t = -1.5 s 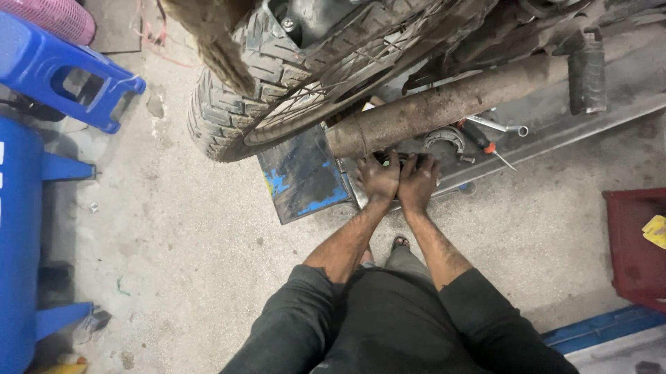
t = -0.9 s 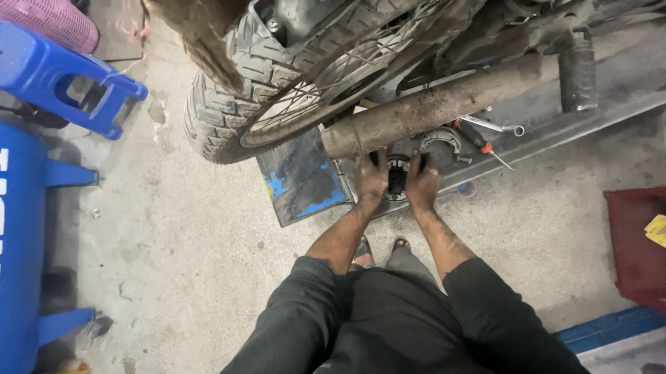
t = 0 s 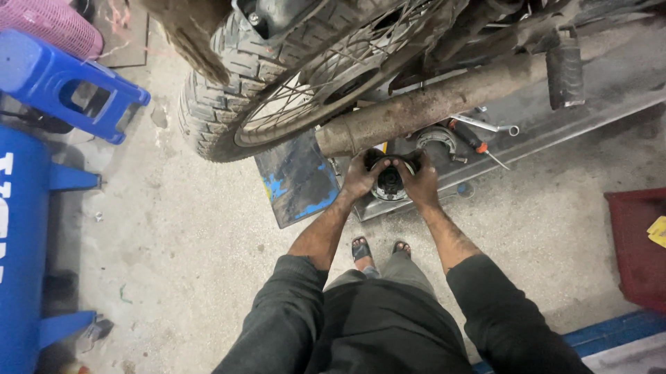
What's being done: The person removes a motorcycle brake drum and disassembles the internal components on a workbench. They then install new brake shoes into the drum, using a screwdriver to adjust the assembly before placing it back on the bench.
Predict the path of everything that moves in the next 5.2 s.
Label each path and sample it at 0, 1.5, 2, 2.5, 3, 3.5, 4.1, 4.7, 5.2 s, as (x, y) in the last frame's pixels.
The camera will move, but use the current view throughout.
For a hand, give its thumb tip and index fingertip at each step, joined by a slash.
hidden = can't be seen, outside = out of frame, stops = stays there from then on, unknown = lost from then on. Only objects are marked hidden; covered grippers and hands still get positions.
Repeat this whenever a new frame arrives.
round brake drum plate with green-lined shoes: (390, 178) (418, 174) (414, 177) stops
black and orange screwdriver: (473, 140) (483, 155) (487, 178) (479, 176) (466, 174) (471, 174) (463, 191) (455, 191) (443, 187)
left hand: (390, 158)/(385, 157) (429, 200)/(409, 175) (425, 205)/(409, 161) (431, 201)/(409, 152) (430, 198)/(408, 152) (429, 195)/(409, 152) (431, 194)/(411, 151) (434, 195)/(412, 152) (427, 200)/(403, 148)
right hand: (395, 160)/(408, 155) (471, 170)/(485, 150) (474, 182)/(506, 161) (465, 179)/(492, 161) (452, 176)/(476, 163) (458, 180)/(483, 167) (447, 198)/(470, 185) (450, 205)/(458, 187) (438, 202)/(441, 184)

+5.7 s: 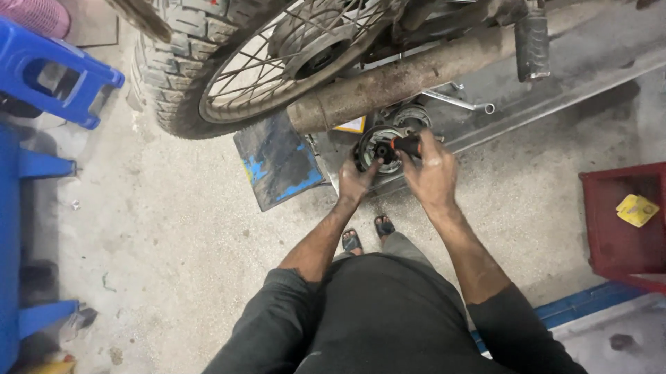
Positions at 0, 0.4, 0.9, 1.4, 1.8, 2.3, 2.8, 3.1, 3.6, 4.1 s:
round brake drum plate with green-lined shoes: (382, 152) (380, 152) (384, 151) (396, 174) (412, 167) (421, 154) (418, 159) (404, 174) (405, 180) (411, 188)
black and orange screwdriver: (408, 144) (405, 136) (406, 152) (463, 113) (461, 113) (468, 115) stops
left hand: (385, 157)/(362, 144) (387, 149)/(363, 142) (382, 152)/(363, 143) (386, 178)/(369, 158) (401, 173)/(381, 145) (419, 162)/(399, 136) (379, 150)/(372, 151) (374, 151)/(410, 154) (384, 160)/(407, 157) (399, 163)/(416, 166)
right hand: (399, 155)/(412, 143) (394, 149)/(406, 131) (389, 160)/(400, 148) (468, 98)/(488, 112) (467, 103)/(464, 103) (426, 159)/(442, 142) (428, 149)/(428, 138) (415, 161)/(412, 146) (415, 179)/(417, 159) (423, 186)/(425, 165)

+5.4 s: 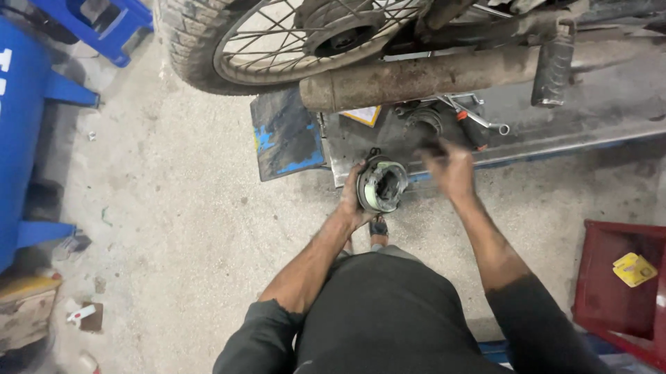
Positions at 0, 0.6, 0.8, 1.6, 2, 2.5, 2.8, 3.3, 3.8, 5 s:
round brake drum plate with green-lined shoes: (382, 185) (384, 173) (386, 172) (387, 180) (394, 178) (390, 172) (390, 169) (392, 169) (383, 170) (417, 152)
black and orange screwdriver: (470, 128) (459, 146) (437, 160) (400, 168) (436, 176) (428, 158) (418, 167) (452, 162) (444, 162) (466, 121)
left hand: (366, 159)/(389, 165) (364, 150)/(391, 152) (367, 151)/(392, 152) (370, 154)/(393, 156) (366, 151)/(402, 157) (355, 141)/(395, 143) (360, 139)/(394, 143) (382, 150)/(390, 145) (361, 143)/(387, 145) (431, 194)/(383, 103)
right hand: (413, 157)/(423, 152) (449, 147)/(457, 141) (427, 162)/(439, 156) (390, 176)/(409, 162) (426, 180)/(443, 169) (416, 159)/(435, 149) (417, 173)/(434, 161) (444, 164)/(458, 156) (443, 147)/(447, 158) (474, 117)/(420, 113)

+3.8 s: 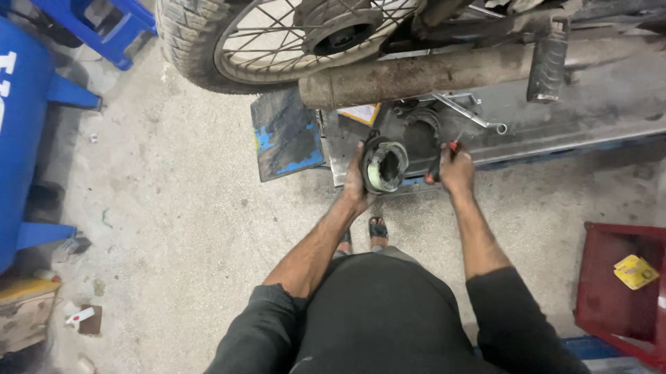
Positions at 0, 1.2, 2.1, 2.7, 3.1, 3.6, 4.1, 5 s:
round brake drum plate with green-lined shoes: (384, 166) (417, 145) (430, 153) (433, 151) (445, 146) (449, 150) (446, 156) (436, 155)
black and orange screwdriver: (444, 160) (462, 115) stops
left hand: (362, 139)/(388, 142) (431, 187)/(384, 97) (445, 193)/(396, 119) (439, 191)/(423, 153) (433, 181)/(422, 153) (438, 185)/(435, 157) (432, 189)/(437, 165) (452, 209)/(437, 96)
right hand: (444, 144)/(448, 155) (474, 110)/(420, 108) (519, 138)/(453, 116) (470, 130)/(438, 122) (467, 135)/(473, 109) (468, 139)/(468, 112) (465, 144)/(464, 116) (458, 117)/(427, 122)

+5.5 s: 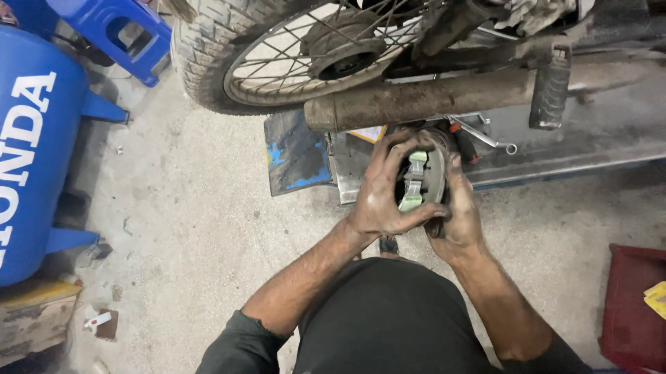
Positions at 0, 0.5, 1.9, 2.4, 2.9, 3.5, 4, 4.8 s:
round brake drum plate with green-lined shoes: (421, 179) (423, 170) (427, 162) (441, 161) (447, 159) (442, 167) (438, 174) (438, 176)
left hand: (445, 214)/(426, 139) (439, 209)/(425, 123) (428, 193)/(418, 167) (429, 212)/(423, 181) (437, 201)/(432, 173) (442, 199)/(433, 185) (435, 208)/(421, 189) (440, 220)/(427, 185)
right hand: (454, 148)/(427, 138) (460, 146)/(430, 134) (473, 139)/(440, 124) (448, 187)/(474, 116) (461, 169)/(484, 109) (455, 171)/(473, 118) (453, 169)/(461, 129) (469, 164)/(452, 146)

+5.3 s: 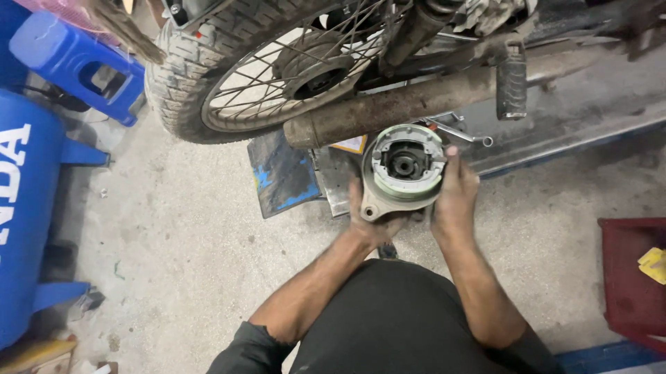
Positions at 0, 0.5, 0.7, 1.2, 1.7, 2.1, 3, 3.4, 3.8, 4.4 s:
round brake drum plate with green-lined shoes: (405, 164) (390, 161) (393, 164) (393, 172) (388, 178) (387, 180) (387, 181) (386, 205) (380, 215) (367, 218)
left hand: (392, 200)/(371, 164) (339, 155)/(382, 149) (347, 156)/(375, 137) (394, 251)/(368, 114) (403, 236)/(368, 132) (414, 233)/(373, 137) (414, 220)/(379, 144) (405, 228)/(385, 177) (401, 249)/(380, 185) (395, 259)/(364, 195)
right hand: (441, 148)/(419, 150) (391, 196)/(396, 174) (401, 187)/(412, 169) (399, 200)/(405, 184) (393, 195)/(397, 181) (398, 211)/(400, 188) (402, 190)/(392, 183) (391, 203)/(387, 203) (393, 213)/(385, 214) (382, 221)/(373, 225)

